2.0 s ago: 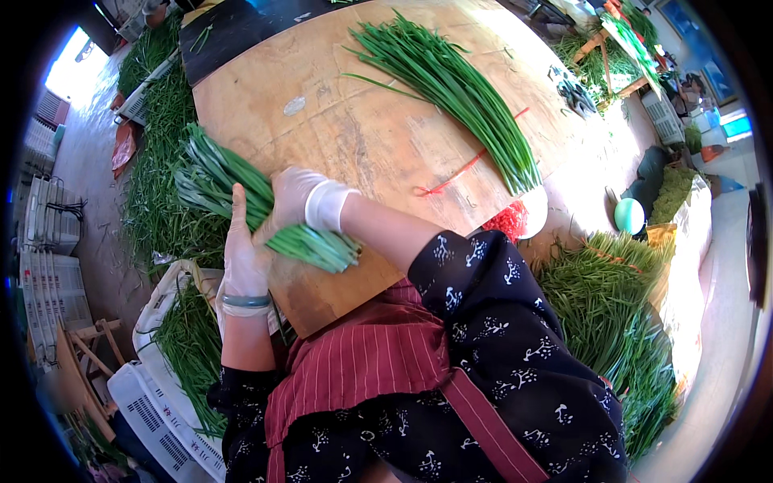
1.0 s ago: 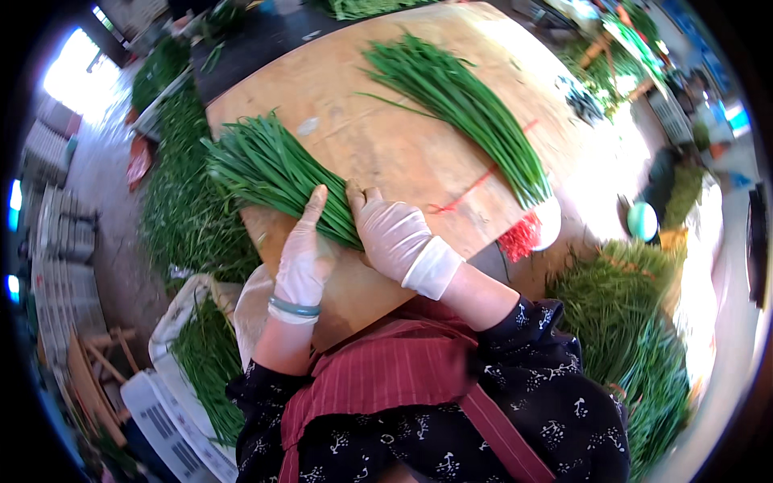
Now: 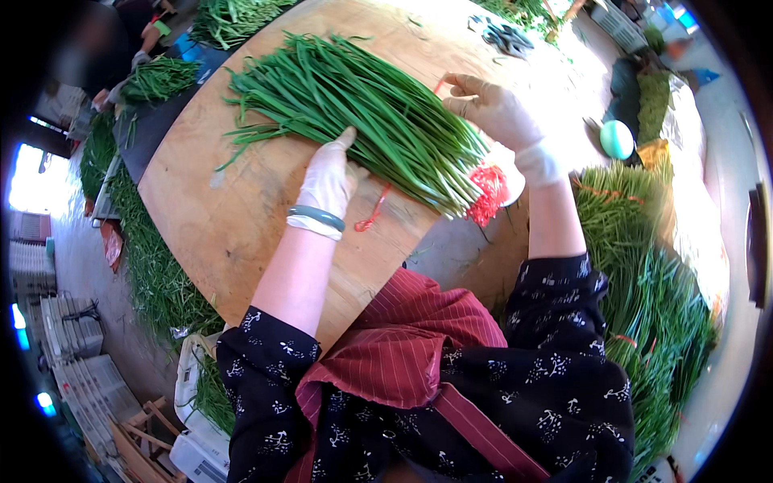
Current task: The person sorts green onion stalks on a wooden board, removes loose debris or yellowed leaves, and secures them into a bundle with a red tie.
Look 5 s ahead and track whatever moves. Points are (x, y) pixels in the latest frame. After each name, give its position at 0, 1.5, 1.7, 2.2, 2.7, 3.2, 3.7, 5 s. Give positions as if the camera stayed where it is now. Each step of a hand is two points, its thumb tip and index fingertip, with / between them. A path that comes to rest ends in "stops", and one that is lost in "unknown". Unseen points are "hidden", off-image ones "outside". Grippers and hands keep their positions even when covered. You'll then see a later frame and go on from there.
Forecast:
bunch of green onion stalks: (356, 135) (349, 110) (345, 111) (341, 108) (335, 106) (330, 96) stops
red tie: (379, 203) (379, 203) (382, 187) (444, 82) stops
left hand: (350, 129)/(357, 127) (345, 163)/(321, 147) (381, 195)/(372, 184) (429, 184)/(416, 128) (443, 168)/(430, 129) (368, 196)/(372, 168) (396, 156)/(395, 114) (410, 158)/(402, 128)
right hand: (440, 109)/(445, 85) (399, 173)/(418, 91) (403, 178)/(420, 89) (426, 152)/(419, 80) (355, 152)/(366, 141) (360, 132)/(365, 132) (442, 195)/(436, 186) (271, 91)/(282, 89)

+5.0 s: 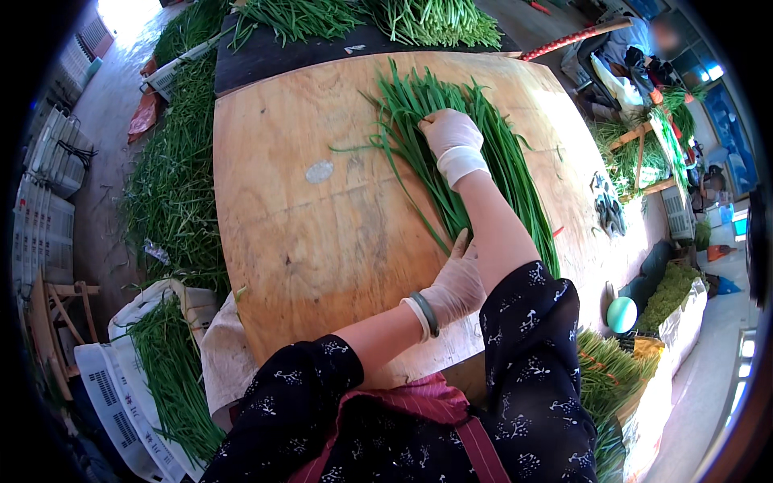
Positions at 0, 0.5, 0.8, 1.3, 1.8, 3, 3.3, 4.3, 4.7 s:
left hand: (495, 277)/(504, 247) (486, 276)/(495, 250) (498, 271)/(504, 244) (504, 280)/(509, 243) (513, 289)/(524, 249) (212, 319)/(198, 291) (204, 422)/(189, 428) (274, 451)/(237, 457) (274, 447)/(243, 452)
right hand: (420, 124)/(428, 128) (389, 88)/(381, 102) (405, 119)/(415, 118) (415, 107)/(407, 109) (392, 143)/(393, 149) (485, 289)/(514, 222) (353, 295)/(322, 240) outside/(117, 440) outside/(119, 405)

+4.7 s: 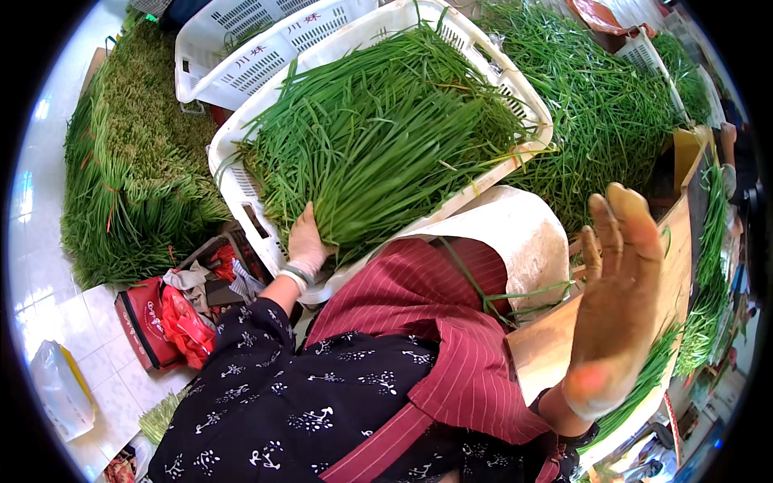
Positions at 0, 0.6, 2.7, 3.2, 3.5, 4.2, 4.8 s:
bunch of green onion stalks: (360, 184) (330, 147) (444, 160) (615, 162) (655, 274) (616, 298) (708, 314)
left hand: (334, 247)/(307, 203) (288, 185)/(301, 179) (355, 214)/(340, 172) (347, 228)/(323, 182) (574, 279)/(564, 253) (622, 270)/(613, 278) (700, 320)/(707, 302)
right hand: (584, 388)/(627, 190) (383, 191)/(386, 211) (444, 192)/(432, 195) (638, 240)/(609, 204) (646, 334)/(634, 309) (642, 317)/(628, 315) (675, 343)/(706, 322)

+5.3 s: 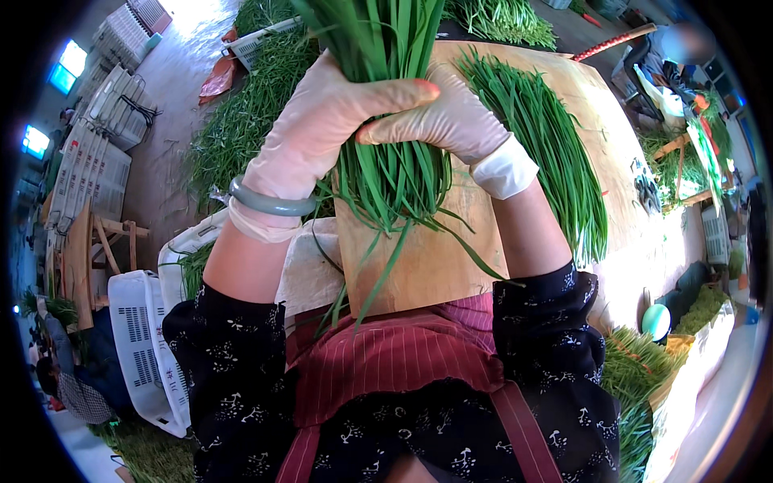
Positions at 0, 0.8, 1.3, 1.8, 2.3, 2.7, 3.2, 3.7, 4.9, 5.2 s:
bunch of green onion stalks: (386, 91) (344, 98) (259, 118) (207, 166) (220, 201) (215, 197) (205, 195) (213, 226) (197, 253) (200, 258)
left hand: (433, 93)/(419, 52) (383, 45)/(375, 26) (235, 46)/(240, 45) (145, 76)/(163, 63) (135, 139)/(138, 138) (127, 164)/(132, 157) (119, 201)/(126, 188) (130, 236)/(131, 223) (124, 285)/(125, 277) (128, 285)/(128, 278)
right hand: (363, 146)/(366, 83) (357, 178)/(389, 50) (355, 216)/(362, 202) (373, 113)/(353, 85) (316, 220)/(294, 214) (453, 203)/(436, 208) (290, 136)/(284, 137) (299, 202)/(284, 179) (368, 84)/(349, 77) (232, 206)/(227, 194)

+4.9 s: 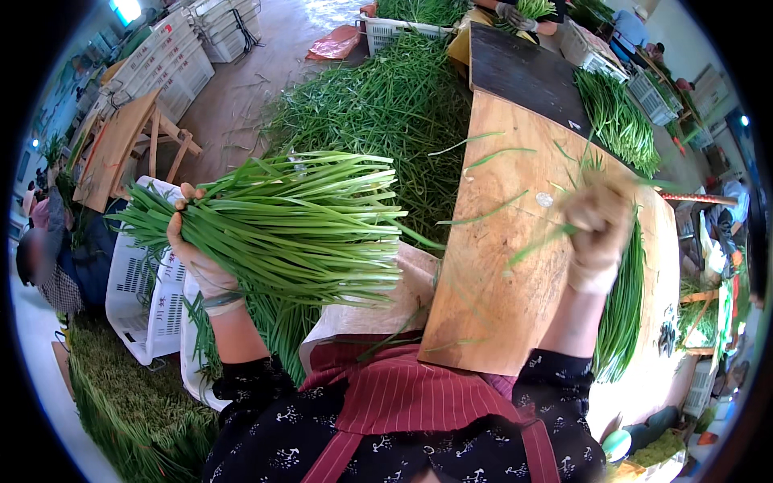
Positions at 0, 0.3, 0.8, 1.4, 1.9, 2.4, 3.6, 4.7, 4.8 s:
bunch of green onion stalks: (284, 227) (288, 237) (273, 250) (276, 259) (284, 267) (285, 258) (288, 199) (246, 176) (247, 185)
left hand: (178, 218)/(183, 210) (185, 223)/(189, 215) (178, 249)/(180, 234) (182, 253)/(184, 237) (186, 252)/(189, 243) (192, 251)/(195, 240) (197, 202)/(200, 194) (240, 154)/(245, 137) (218, 157)/(224, 143)
right hand: (579, 199)/(560, 175) (376, 215)/(363, 193) (561, 135)/(555, 127) (361, 268)/(342, 232) (467, 262)/(447, 269) (357, 233)/(342, 216) (485, 192)/(472, 201) (322, 205)/(294, 155) (331, 175)/(334, 119)

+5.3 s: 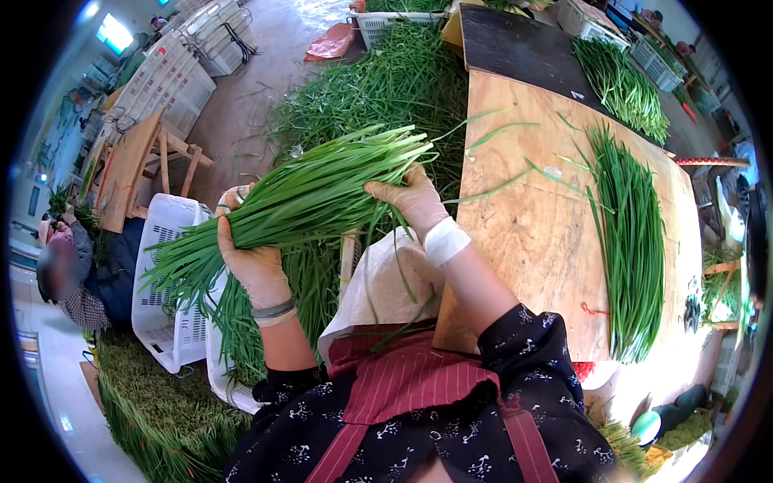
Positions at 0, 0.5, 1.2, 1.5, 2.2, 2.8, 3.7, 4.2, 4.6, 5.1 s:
bunch of green onion stalks: (296, 199) (307, 191) (290, 190) (288, 181) (285, 183) (287, 189) (294, 201) (287, 220) (281, 207) (294, 209)
left hand: (223, 217)/(224, 200) (212, 208)/(209, 195) (200, 216)/(197, 206) (195, 214)/(190, 204) (188, 215)/(185, 204) (189, 213)/(190, 199) (204, 220)/(201, 213) (195, 237)/(193, 230) (199, 226)/(195, 214) (208, 223)/(208, 210)
right hand: (367, 188)/(376, 163) (391, 303)/(378, 285) (385, 207)/(376, 181) (449, 109)/(438, 111) (383, 188)/(362, 170) (340, 225)/(327, 200) (429, 196)/(423, 177) (470, 211)/(461, 205) (388, 158)/(389, 136) (476, 245)/(470, 253)

